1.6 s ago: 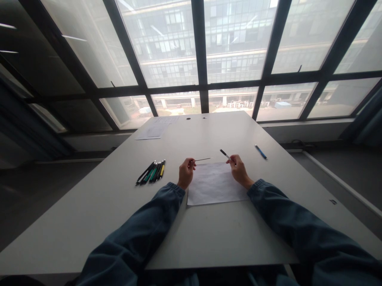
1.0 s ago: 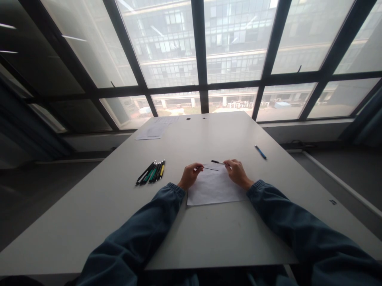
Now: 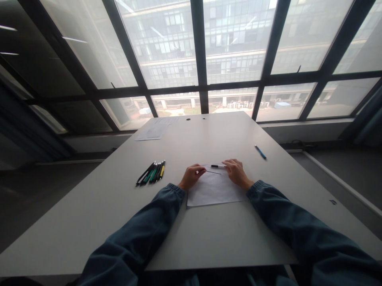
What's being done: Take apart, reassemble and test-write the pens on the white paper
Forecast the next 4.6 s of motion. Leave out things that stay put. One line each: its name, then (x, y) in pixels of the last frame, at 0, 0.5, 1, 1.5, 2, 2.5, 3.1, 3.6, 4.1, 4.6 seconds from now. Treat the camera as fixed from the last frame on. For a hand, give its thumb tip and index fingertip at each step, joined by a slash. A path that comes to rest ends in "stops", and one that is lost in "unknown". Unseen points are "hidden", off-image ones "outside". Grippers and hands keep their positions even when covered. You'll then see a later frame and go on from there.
right hand: (226, 167)/(221, 164) (218, 173)/(217, 172) (221, 170)/(219, 172) stops

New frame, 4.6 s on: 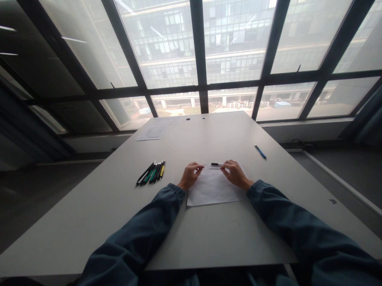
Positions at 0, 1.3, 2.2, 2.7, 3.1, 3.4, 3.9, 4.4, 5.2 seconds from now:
left hand: (202, 169)/(205, 168) (206, 170)/(206, 171) (208, 172)/(208, 173) (209, 174)/(209, 174) (209, 175)/(209, 174) (202, 167)/(203, 165) (204, 178)/(201, 177) (201, 172)/(200, 172) (203, 169)/(203, 169)
right hand: (222, 169)/(221, 171) (220, 169)/(219, 172) (219, 172)/(218, 175) (217, 175)/(215, 177) (217, 175)/(216, 177) (218, 173)/(217, 175) (221, 169)/(220, 171) stops

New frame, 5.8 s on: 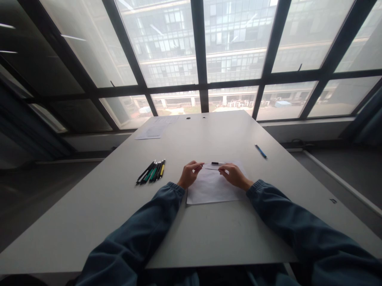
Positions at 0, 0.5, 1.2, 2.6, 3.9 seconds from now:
left hand: (202, 168)/(205, 165) (203, 171)/(206, 169) (207, 172)/(209, 172) stops

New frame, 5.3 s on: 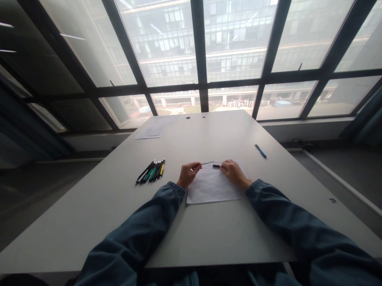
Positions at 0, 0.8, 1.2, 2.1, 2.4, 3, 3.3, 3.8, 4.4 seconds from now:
thin pen ink refill: (207, 163) (205, 161) (206, 162) (210, 166) (210, 167) (211, 170) (210, 170) hidden hidden
left hand: (202, 166)/(202, 167) (200, 164)/(201, 166) (201, 165)/(201, 166) (204, 169)/(204, 170) (204, 168)/(204, 169) (207, 172)/(208, 172) stops
right hand: (222, 169)/(220, 169) (223, 164)/(221, 162) (222, 165)/(224, 168) (221, 167)/(217, 168) (220, 168)/(218, 169) (217, 173)/(216, 174) (217, 173)/(211, 170) stops

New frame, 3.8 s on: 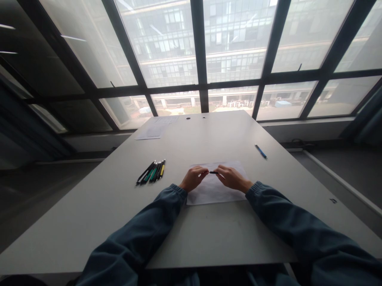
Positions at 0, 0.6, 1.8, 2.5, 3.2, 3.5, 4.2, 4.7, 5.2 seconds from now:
left hand: (208, 172)/(209, 173) (209, 174)/(211, 173) (209, 173)/(208, 171) (208, 171)/(207, 169) (206, 169)/(205, 166) (206, 169)/(206, 168) (207, 172)/(207, 170) (208, 173)/(208, 172) (209, 174)/(208, 172)

